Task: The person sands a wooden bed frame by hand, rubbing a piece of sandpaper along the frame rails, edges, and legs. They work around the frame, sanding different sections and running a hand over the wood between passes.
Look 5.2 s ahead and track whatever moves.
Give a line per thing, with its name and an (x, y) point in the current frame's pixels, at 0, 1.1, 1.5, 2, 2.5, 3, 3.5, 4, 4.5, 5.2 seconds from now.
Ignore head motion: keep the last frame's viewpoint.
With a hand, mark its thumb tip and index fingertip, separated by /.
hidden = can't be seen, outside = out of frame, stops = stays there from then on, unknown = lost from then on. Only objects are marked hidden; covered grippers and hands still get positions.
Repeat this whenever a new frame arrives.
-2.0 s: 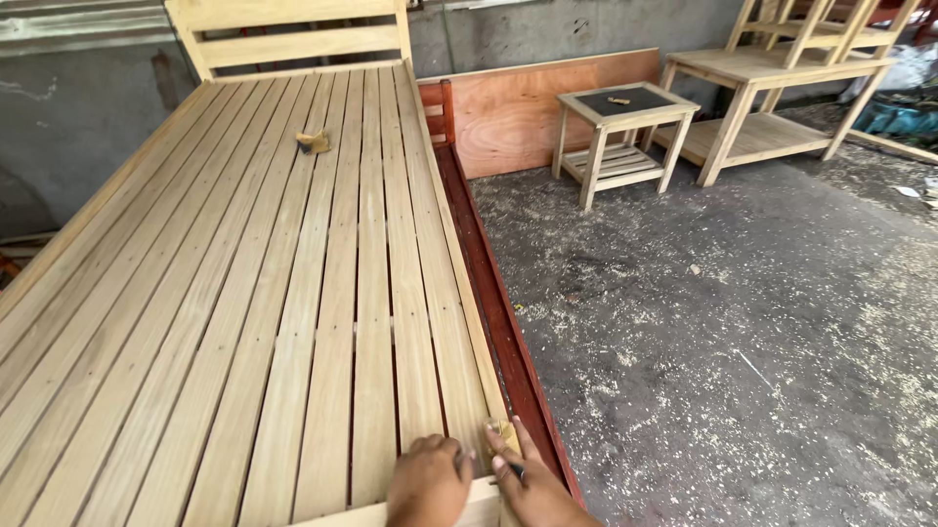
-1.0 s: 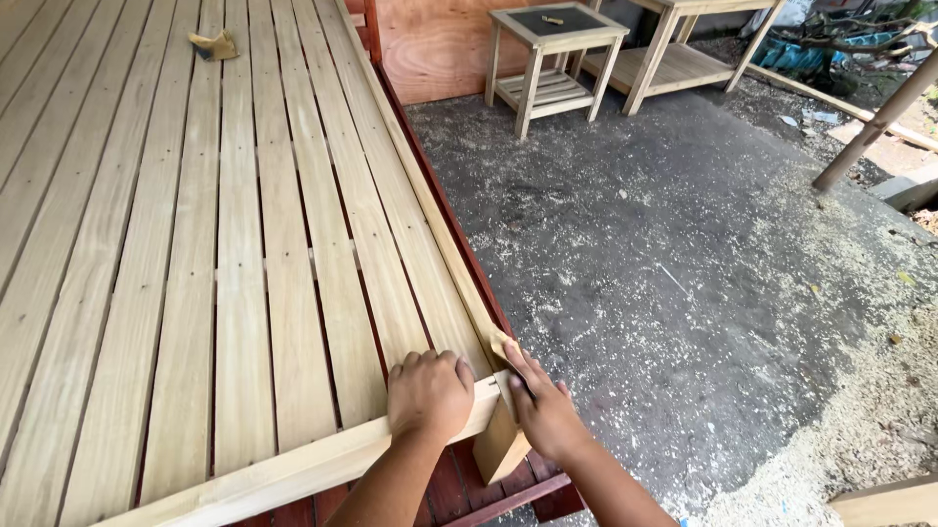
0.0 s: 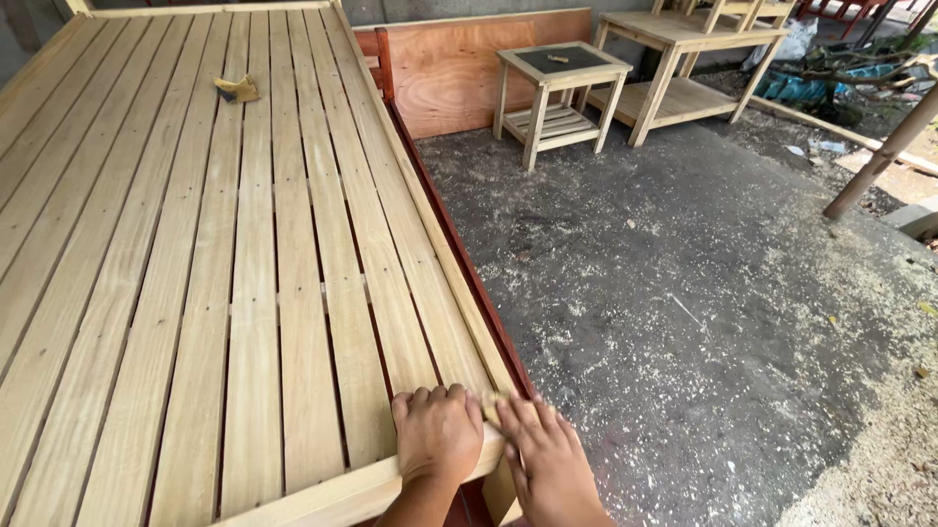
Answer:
tan and black sandpaper piece: (498, 408) (510, 396) (511, 394) (477, 409) (498, 408) (511, 402) (497, 409) (509, 418) (505, 402) (500, 414)
left hand: (468, 397)/(460, 407) (461, 397)/(456, 394) (447, 403)/(438, 409) (425, 401)/(420, 414) (427, 398)/(422, 411) (425, 402)/(419, 415) (424, 400)/(418, 413) (428, 399)/(420, 414) (424, 400)/(418, 419) (425, 403)/(419, 423)
right hand: (506, 438)/(502, 390) (516, 418)/(503, 401) (497, 413)/(502, 406) (514, 422)/(495, 410) (518, 422)/(500, 405) (517, 414)/(500, 405) (500, 425)/(482, 414) (519, 444)/(510, 402) (509, 437)/(519, 389) (496, 437)/(490, 393)

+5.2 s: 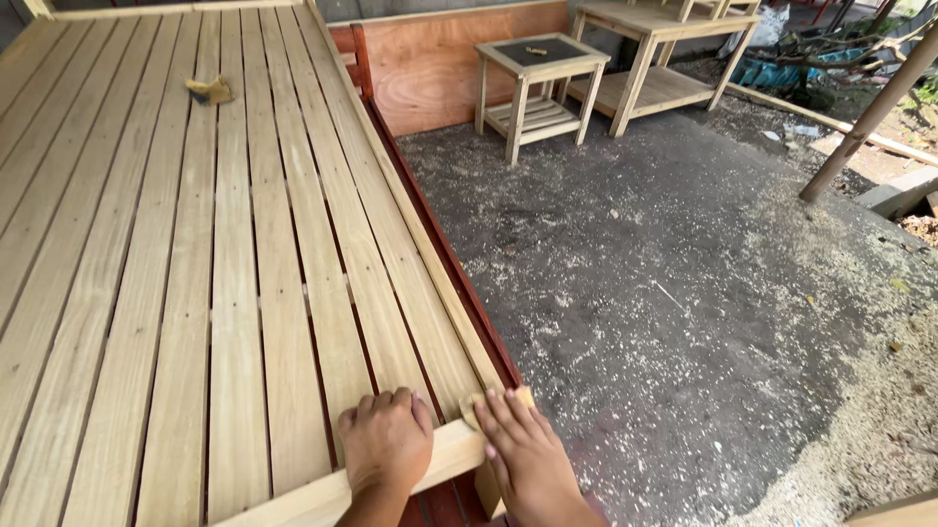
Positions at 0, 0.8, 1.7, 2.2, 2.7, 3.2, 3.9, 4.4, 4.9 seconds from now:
tan and black sandpaper piece: (490, 405) (501, 411) (514, 391) (486, 407) (504, 385) (494, 368) (517, 397) (511, 395) (504, 379)
right hand: (486, 429)/(478, 386) (498, 439)/(487, 395) (513, 411)/(518, 367) (497, 431)/(486, 389) (508, 407)/(507, 366) (499, 400)/(515, 358) (511, 416)/(528, 369) (503, 417)/(500, 374) (501, 407)/(498, 368)

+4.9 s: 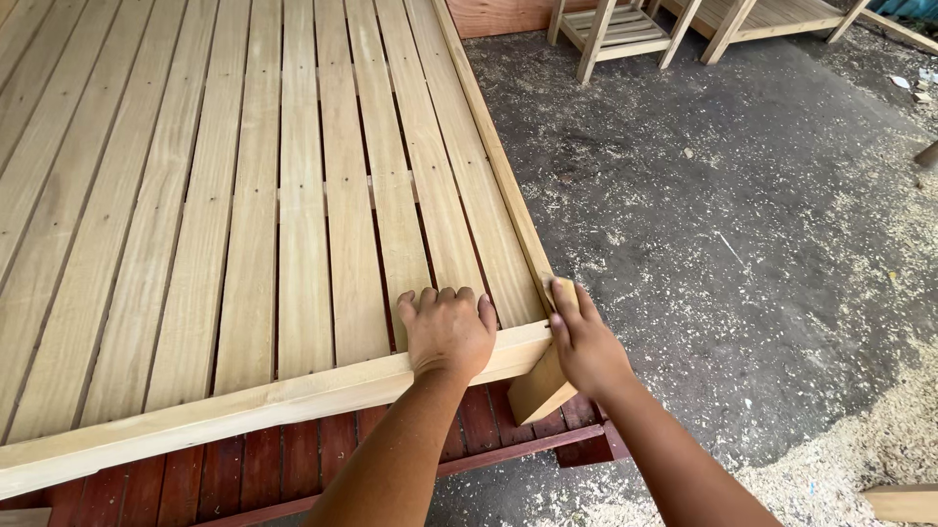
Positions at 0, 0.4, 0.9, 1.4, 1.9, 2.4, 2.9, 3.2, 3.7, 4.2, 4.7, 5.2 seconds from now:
tan and black sandpaper piece: (563, 299) (571, 314) (546, 304) (564, 295) (577, 309) (552, 311) (556, 311) (523, 262) (534, 355) (532, 339) (524, 318) (530, 323)
left hand: (482, 299)/(465, 317) (480, 300)/(465, 316) (478, 301)/(462, 316) (479, 296)/(464, 309) (477, 301)/(461, 318) (526, 331)/(505, 318) (527, 355)/(501, 333) (558, 300)/(523, 266) (568, 351)/(556, 306) (567, 271)/(567, 263) (559, 291)/(545, 280) (582, 324)/(562, 293)
right hand: (556, 325)/(557, 288) (564, 335)/(571, 294) (554, 339)/(551, 301) (572, 317)/(570, 292) (580, 329)/(575, 308) (534, 333)/(531, 292) (510, 312)/(502, 298) (542, 238)/(528, 254) (552, 267)/(505, 284) (533, 229)/(503, 251) (567, 234)/(535, 253) (603, 264)/(573, 271)

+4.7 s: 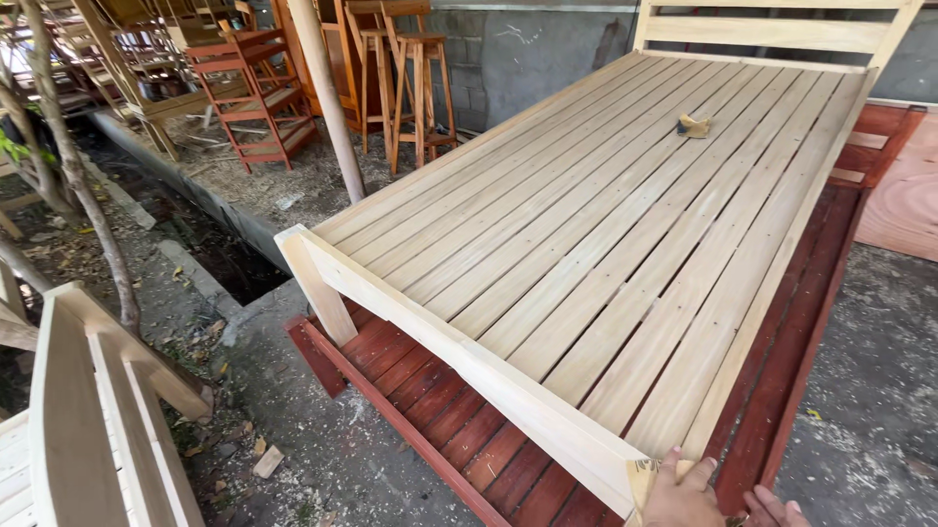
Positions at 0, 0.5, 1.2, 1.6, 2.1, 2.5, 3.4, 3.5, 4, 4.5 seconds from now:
tan and black sandpaper piece: (663, 483) (661, 489) (590, 499) (625, 482) (623, 507) (642, 521) outside outside (613, 494) (622, 452)
left hand: (716, 494)/(713, 475) outside/(718, 499) (609, 520)/(606, 484) (659, 505)/(643, 468) (614, 510)/(628, 492) outside/(657, 507) (616, 526)/outside (613, 516)/(637, 522) (617, 516)/(641, 508) (625, 479)/(651, 479)
right hand: (791, 471)/(743, 462) (800, 525)/(763, 506) (693, 491)/(682, 461) (676, 487)/(665, 454) outside/(706, 475) outside/(695, 519) (645, 523)/(699, 499) (642, 523)/(700, 497) (648, 525)/(699, 492) outside/(692, 492)

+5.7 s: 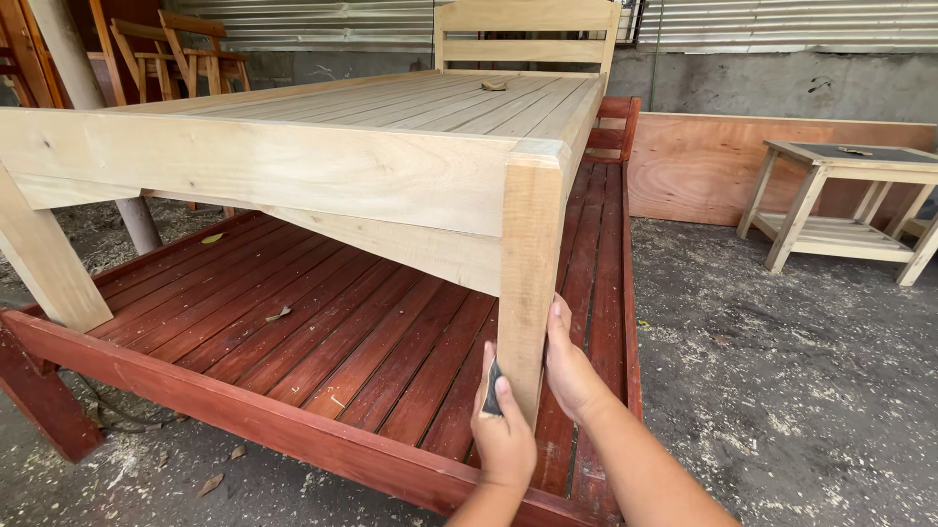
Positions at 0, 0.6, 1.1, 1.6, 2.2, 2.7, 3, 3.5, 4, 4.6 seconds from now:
tan and black sandpaper piece: (494, 391) (527, 378) (515, 378) (527, 360) (535, 332) (533, 282) (536, 249) (530, 313) (530, 342) (528, 344)
left hand: (502, 350)/(486, 313) (536, 376)/(512, 315) (511, 351)/(499, 308) (529, 343)/(483, 300) (551, 319)/(485, 272) (557, 288)/(485, 241) (554, 262)/(483, 218) (552, 304)/(480, 262) (554, 325)/(480, 278) (550, 329)/(480, 285)
right hand: (556, 290)/(537, 275) (567, 322)/(543, 299) (507, 398)/(526, 381) (538, 351)/(541, 352) (550, 304)/(539, 305) (552, 272)/(542, 273) (556, 243)/(543, 249) (547, 290)/(541, 286) (542, 307)/(538, 299) (539, 313)/(534, 307)

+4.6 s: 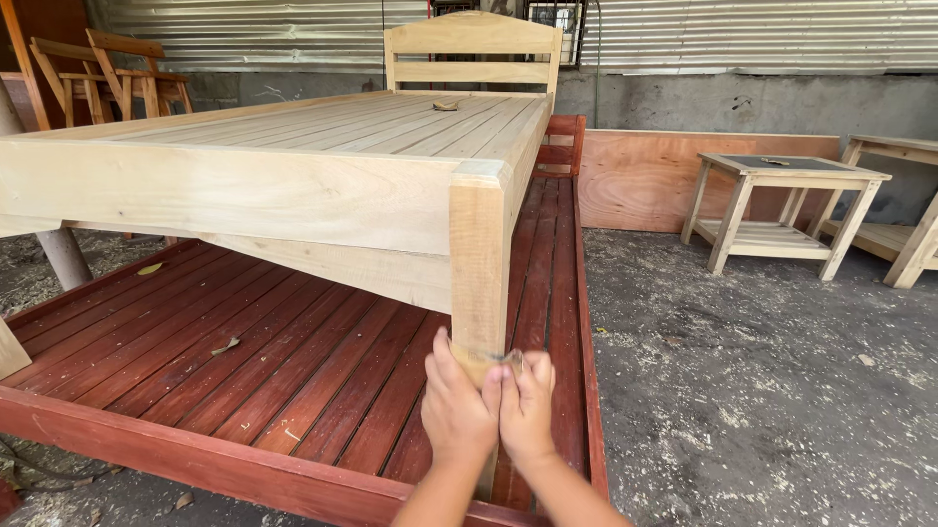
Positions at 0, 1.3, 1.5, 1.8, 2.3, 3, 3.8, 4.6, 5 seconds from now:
tan and black sandpaper piece: (485, 362) (483, 330) (489, 209) (487, 379) (487, 359) (479, 406) (450, 238) (449, 389) (417, 395)
left hand: (506, 344)/(435, 305) (495, 315)/(437, 278) (489, 222)/(434, 187) (486, 349)/(440, 310) (485, 332)/(443, 293) (507, 411)/(435, 344) (478, 240)/(439, 194) (454, 366)/(470, 358) (444, 384)/(446, 392)
right hand: (494, 330)/(489, 324) (491, 300)/(487, 300) (495, 206)/(493, 210) (489, 344)/(486, 338) (492, 320)/(490, 317) (507, 329)/(497, 342) (518, 309)/(501, 277) (494, 304)/(530, 262) (506, 310)/(535, 267)

